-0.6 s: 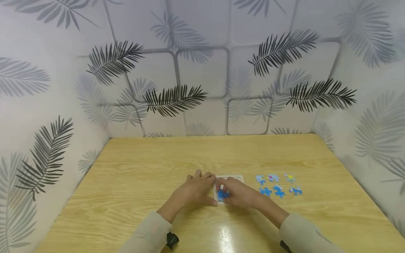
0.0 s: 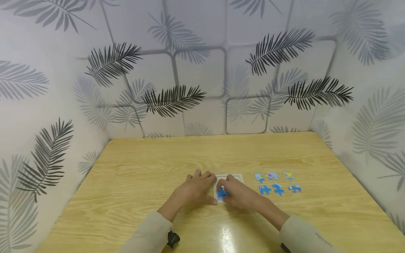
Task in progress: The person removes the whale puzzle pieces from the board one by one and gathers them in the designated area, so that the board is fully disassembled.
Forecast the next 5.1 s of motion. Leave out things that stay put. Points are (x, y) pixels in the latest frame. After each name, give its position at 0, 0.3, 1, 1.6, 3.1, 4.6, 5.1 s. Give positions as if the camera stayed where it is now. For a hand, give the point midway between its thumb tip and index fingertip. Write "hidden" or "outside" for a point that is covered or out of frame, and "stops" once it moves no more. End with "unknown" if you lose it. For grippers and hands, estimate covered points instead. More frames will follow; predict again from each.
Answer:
blue whale corner puzzle piece: (222, 193) (223, 194) (262, 199) (267, 203) hidden (268, 203) (268, 203)
blue and white whale belly puzzle piece: (229, 195) (229, 195) (229, 195) (229, 195) (229, 195) (285, 198) (285, 202)
right hand: (221, 191) (223, 191) (260, 194) (265, 199) (227, 191) (279, 193) (280, 199)

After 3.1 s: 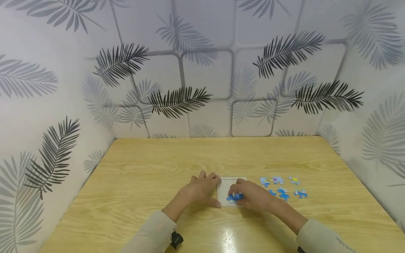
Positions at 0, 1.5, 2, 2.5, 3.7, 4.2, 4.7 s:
blue and white whale belly puzzle piece: (234, 198) (291, 204) (292, 207) (289, 209) hidden hidden (290, 209)
light blue corner puzzle piece: (244, 199) (244, 199) (244, 199) (244, 199) (243, 199) (266, 200) (294, 203)
right hand: (232, 194) (285, 198) (286, 204) (284, 203) (240, 196) (262, 196) (288, 196)

